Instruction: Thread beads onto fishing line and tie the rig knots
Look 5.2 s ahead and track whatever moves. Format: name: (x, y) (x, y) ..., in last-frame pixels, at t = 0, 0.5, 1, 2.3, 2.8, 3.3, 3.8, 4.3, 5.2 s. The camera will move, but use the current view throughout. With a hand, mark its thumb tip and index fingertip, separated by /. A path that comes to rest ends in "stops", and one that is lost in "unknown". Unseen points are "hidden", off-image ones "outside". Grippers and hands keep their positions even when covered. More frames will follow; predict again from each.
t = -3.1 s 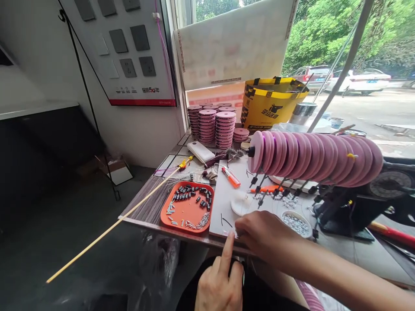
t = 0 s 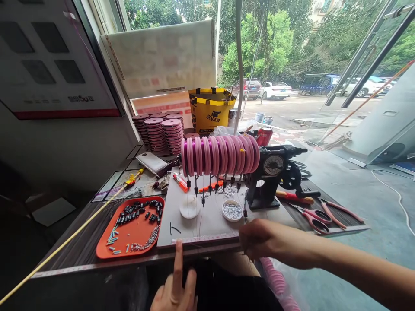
thin fishing line rig: (211, 238) (211, 237) (210, 248) (213, 242) (213, 239) (233, 274) (220, 269) (222, 276) (208, 243)
right hand: (255, 257)/(253, 255) (247, 237)/(243, 241) (256, 290)/(255, 285) (243, 243)/(248, 253) (245, 240)/(247, 250) (237, 278)/(246, 295) outside/(217, 268) (237, 284)/(231, 295) (237, 242)/(244, 255)

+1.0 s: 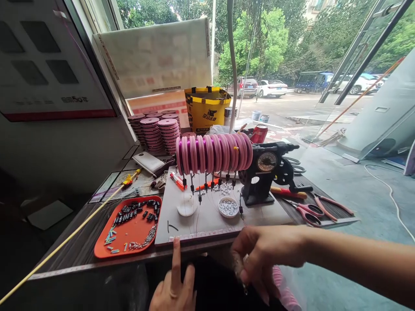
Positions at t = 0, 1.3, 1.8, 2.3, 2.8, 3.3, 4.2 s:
thin fishing line rig: (206, 244) (210, 239) (209, 236) (228, 268) (216, 264) (218, 270) (204, 239)
left hand: (179, 282)/(192, 267) (178, 291)/(190, 278) unknown
right hand: (249, 281)/(248, 277) (239, 238)/(244, 248) (240, 236)/(242, 245) (231, 271)/(240, 287) (248, 303)/(213, 263) (233, 278)/(226, 288) (233, 238)/(239, 250)

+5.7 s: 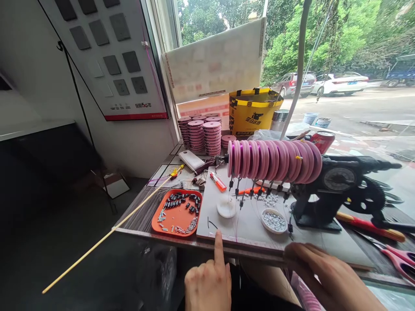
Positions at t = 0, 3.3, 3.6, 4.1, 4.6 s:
thin fishing line rig: (252, 244) (269, 256) (267, 252) (268, 259) (270, 270)
right hand: (287, 257)/(292, 271) (274, 261)/(281, 277) (276, 266)/(272, 263) (278, 263)/(285, 282) (275, 279)/(278, 298)

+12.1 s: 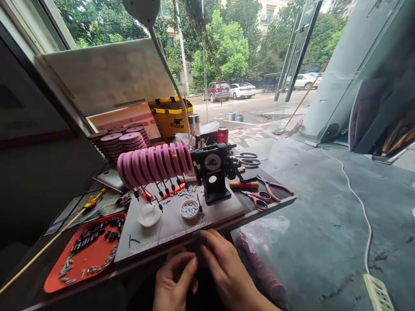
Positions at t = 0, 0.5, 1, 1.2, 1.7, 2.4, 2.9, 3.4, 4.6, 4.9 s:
thin fishing line rig: (198, 251) (195, 259) (193, 260) (194, 260) (196, 261) (178, 256) (181, 247) (188, 245) (200, 265) (173, 252)
left hand: (202, 260)/(198, 259) (195, 264)/(195, 270) (195, 265)/(192, 269) (193, 266)/(190, 269) (194, 266)/(195, 276) (181, 257)/(184, 271) (179, 263)/(189, 255) (193, 259)/(195, 273) (201, 266)/(204, 277) (180, 264)/(192, 265)
right hand: (202, 246)/(189, 243) (201, 250)/(197, 241) (204, 248)/(200, 227) (207, 249)/(207, 225) (203, 270)/(196, 274) (180, 250)/(186, 262) (184, 240)/(179, 248) (191, 238)/(188, 245) (202, 297)/(213, 310) (168, 249)/(179, 257)

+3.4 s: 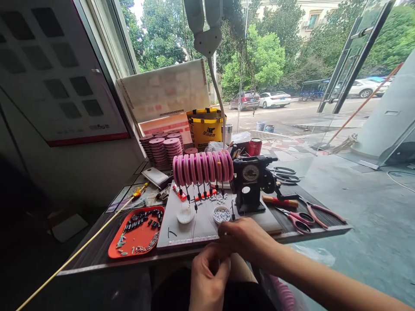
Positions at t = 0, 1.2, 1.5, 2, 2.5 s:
thin fishing line rig: (225, 242) (239, 262) (215, 243) (225, 247) (223, 248)
left hand: (231, 255)/(233, 268) (238, 264)/(242, 275) (219, 256)/(231, 260) (214, 260)/(227, 262) (227, 254)/(225, 261)
right hand: (227, 237)/(223, 242) (246, 288)/(252, 308) (212, 238)/(223, 248) (210, 229)/(200, 232) (235, 262)/(226, 267)

